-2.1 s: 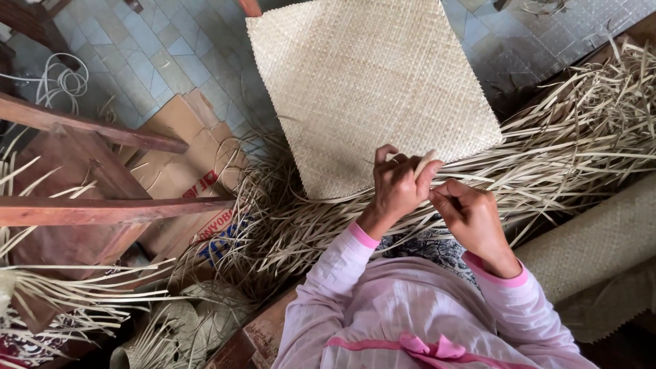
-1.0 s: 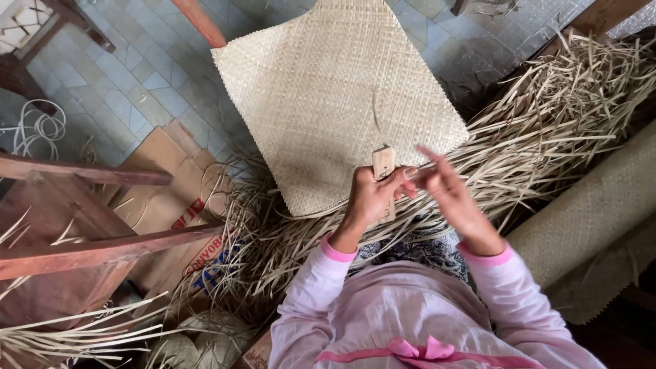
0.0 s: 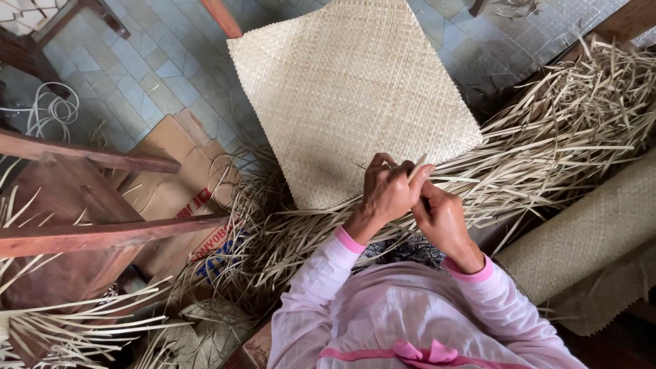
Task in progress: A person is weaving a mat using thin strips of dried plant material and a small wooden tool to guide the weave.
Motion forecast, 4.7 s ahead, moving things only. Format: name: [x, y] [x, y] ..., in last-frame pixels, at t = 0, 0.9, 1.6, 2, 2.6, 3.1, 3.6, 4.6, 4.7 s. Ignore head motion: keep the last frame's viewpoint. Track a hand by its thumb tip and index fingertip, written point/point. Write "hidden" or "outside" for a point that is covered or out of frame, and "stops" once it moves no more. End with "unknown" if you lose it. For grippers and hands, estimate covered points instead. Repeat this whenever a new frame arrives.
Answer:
small flat wooden tool: [416, 170] [423, 177] [300, 100] [325, 146] [357, 203] [385, 252] [381, 251] [369, 239] [366, 239]
thin dried leaf strip: [418, 187] [425, 179] [452, 175] [554, 144] [570, 162] [533, 198] outside [566, 182] [573, 180]
left hand: [434, 169]/[414, 176] [443, 173]/[436, 168] [319, 107]/[321, 113] [272, 216]/[278, 246] [222, 291]/[220, 281] [383, 252]/[402, 230] [384, 256]/[399, 238] [379, 236]/[383, 220] [375, 238]/[382, 222]
right hand: [412, 197]/[418, 206] [418, 183]/[418, 183] [447, 194]/[444, 196] [534, 150]/[542, 146] [560, 171]/[559, 165] [532, 191]/[547, 195] outside [536, 181]/[526, 190] [545, 181]/[532, 187]

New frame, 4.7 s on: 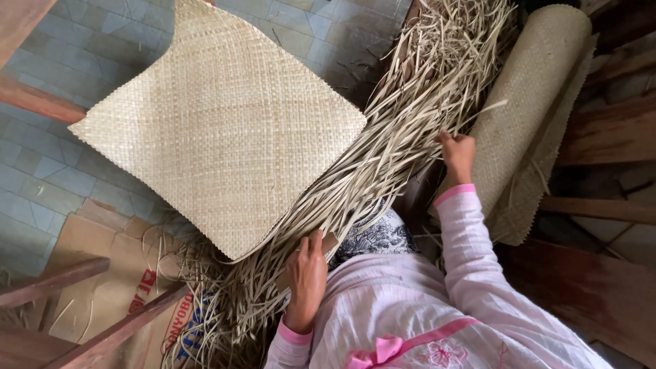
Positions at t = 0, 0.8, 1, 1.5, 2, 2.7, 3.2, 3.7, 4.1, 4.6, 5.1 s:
small flat wooden tool: [310, 256] [340, 180] [333, 190] [274, 266] [316, 232] [311, 187] [311, 181] [208, 156] [214, 169] [318, 187] [315, 187]
thin dried leaf strip: [466, 121] [404, 152] [397, 156] [396, 171] [429, 130] [327, 199] [312, 204] [278, 207] [298, 157] [328, 193] [326, 201]
left hand: [317, 251]/[318, 232] [354, 168]/[353, 172] [345, 177]/[347, 178] [291, 256]/[293, 250] [328, 221]/[324, 220] [308, 175]/[302, 181] [314, 178]/[313, 180] [213, 146]/[213, 158] [224, 161]/[232, 177] [325, 180]/[314, 186] [322, 183]/[310, 192]
right hand: [445, 130]/[438, 140] [439, 131]/[434, 142] [438, 129]/[431, 139] [450, 124]/[452, 133] [438, 155]/[434, 167] [345, 209]/[340, 197] [316, 210]/[328, 221] [336, 240]/[341, 254] [346, 188]/[338, 196] [329, 195]/[329, 197] [319, 203]/[326, 208]

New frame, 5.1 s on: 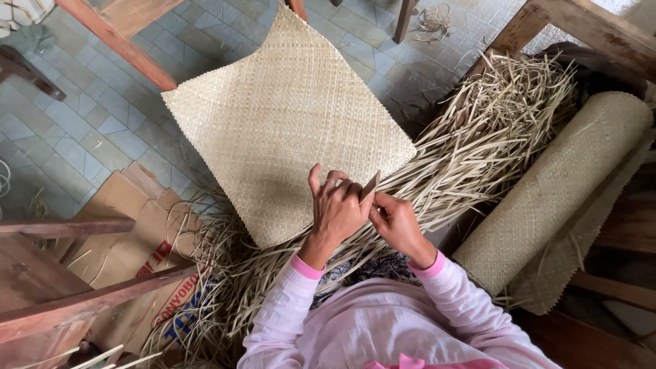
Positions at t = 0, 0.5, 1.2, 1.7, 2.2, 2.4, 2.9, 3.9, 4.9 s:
small flat wooden tool: [368, 189] [363, 185] [252, 125] [378, 186] [317, 135] [260, 130] [310, 182] [366, 175] [374, 182]
thin dried leaf strip: [373, 205] [368, 205] [363, 197] [383, 202] [351, 192] [346, 212] [368, 167] [366, 197] [350, 182]
left hand: [376, 186]/[361, 193] [376, 182]/[359, 191] [272, 121]/[268, 143] [392, 181]/[375, 190] [325, 132]/[320, 152] [275, 123]/[281, 147] [331, 171]/[330, 188] [375, 175]/[358, 182] [379, 180]/[365, 182]
right hand: [364, 206]/[370, 212] [361, 208]/[366, 214] [391, 219]/[390, 227] [372, 202]/[375, 208] [375, 223]/[376, 230] [394, 232]/[391, 240] [373, 184]/[374, 190] [361, 203]/[366, 210] [370, 198]/[375, 208]

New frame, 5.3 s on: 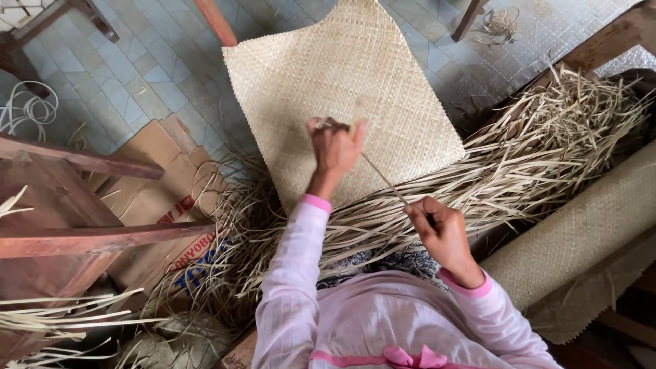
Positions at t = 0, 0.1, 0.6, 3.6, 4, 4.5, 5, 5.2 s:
small flat wooden tool: [357, 119] [318, 114] [409, 144] hidden [230, 136] [376, 129] [386, 153] [400, 153]
thin dried leaf strip: [384, 178] [396, 195] [411, 170] [177, 168] [355, 141] [388, 157] [368, 155] [378, 161]
left hand: [366, 119]/[350, 137] [330, 109]/[317, 129] [420, 153]/[398, 170] unknown
right hand: [409, 209]/[409, 218] [420, 211]/[417, 220] [419, 180]/[414, 172] [560, 149]/[560, 157] [396, 159]/[392, 153] [406, 166]/[403, 164] [401, 167]/[401, 169] [403, 173]/[405, 180]

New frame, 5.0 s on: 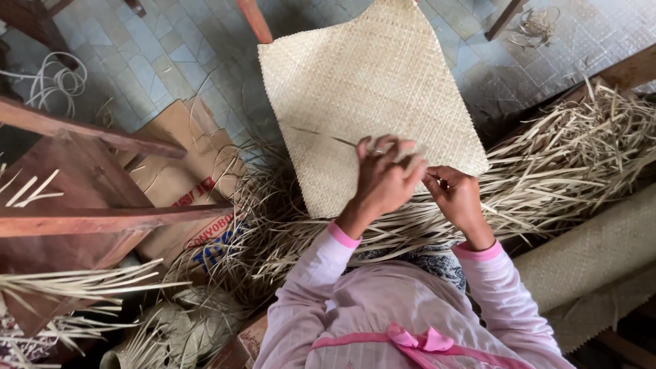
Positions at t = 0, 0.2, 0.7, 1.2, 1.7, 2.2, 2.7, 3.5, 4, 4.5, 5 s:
small flat wooden tool: [414, 162] [429, 165] [353, 116] [383, 148] [392, 144] [358, 132] [433, 164] [327, 121] [425, 159] [329, 118] [437, 175]
thin dried leaf strip: [395, 162] [404, 168] [394, 169] [409, 172] [412, 180] [417, 168] [432, 185] [418, 183] [419, 187] [395, 179] [432, 187]
left hand: [427, 159]/[407, 170] [445, 163]/[424, 169] [363, 115]/[350, 132] [397, 144]/[387, 148] [406, 138]/[396, 147] [383, 130]/[369, 139] [444, 166]/[426, 171] [336, 121]/[328, 147] [436, 166]/[415, 173] [344, 116]/[331, 137] [452, 176]/[438, 173]
right hand: [426, 176]/[426, 179] [428, 182]/[429, 190] [443, 208]/[436, 211] [436, 192]/[432, 193] [438, 206]/[436, 211] [451, 176]/[451, 175] [430, 187]/[430, 188] [518, 232]/[520, 233] [419, 195]/[417, 192] [449, 208]/[442, 209] [436, 197]/[433, 203]

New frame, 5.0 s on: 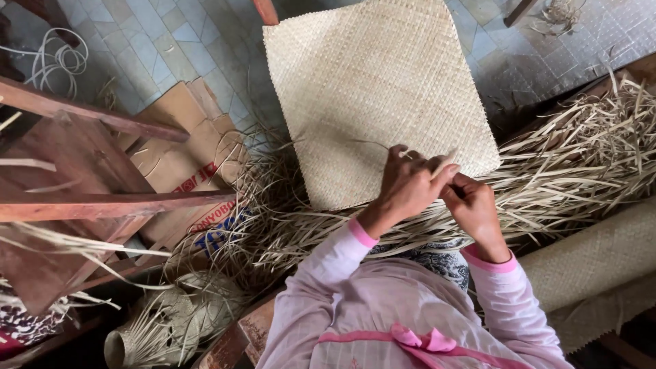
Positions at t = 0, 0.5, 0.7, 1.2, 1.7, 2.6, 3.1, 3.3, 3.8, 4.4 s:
small flat wooden tool: [442, 166] [382, 125] [357, 119] [334, 104] [423, 140] [394, 131] [330, 113] [391, 128] [418, 141] [310, 103]
thin dried leaf strip: [436, 178] [407, 174] [403, 175] [415, 152] [423, 186] [417, 181] [435, 167] [427, 158] [418, 181] [403, 168]
left hand: [457, 166]/[442, 164] [402, 127]/[388, 138] [370, 115]/[357, 118] [351, 105]/[334, 119] [441, 147]/[416, 171] [404, 138]/[397, 155] [345, 116]/[336, 143] [401, 132]/[388, 146] [433, 150]/[409, 166] [322, 105]/[311, 132]
right hand: [440, 188]/[437, 194] [437, 201]/[432, 207] [454, 210]/[447, 211] [463, 186]/[458, 181] [421, 193]/[423, 186] [451, 207]/[448, 205] [536, 188]/[548, 174] [448, 180]/[454, 152] [418, 191]/[418, 197] [493, 204]/[487, 199]

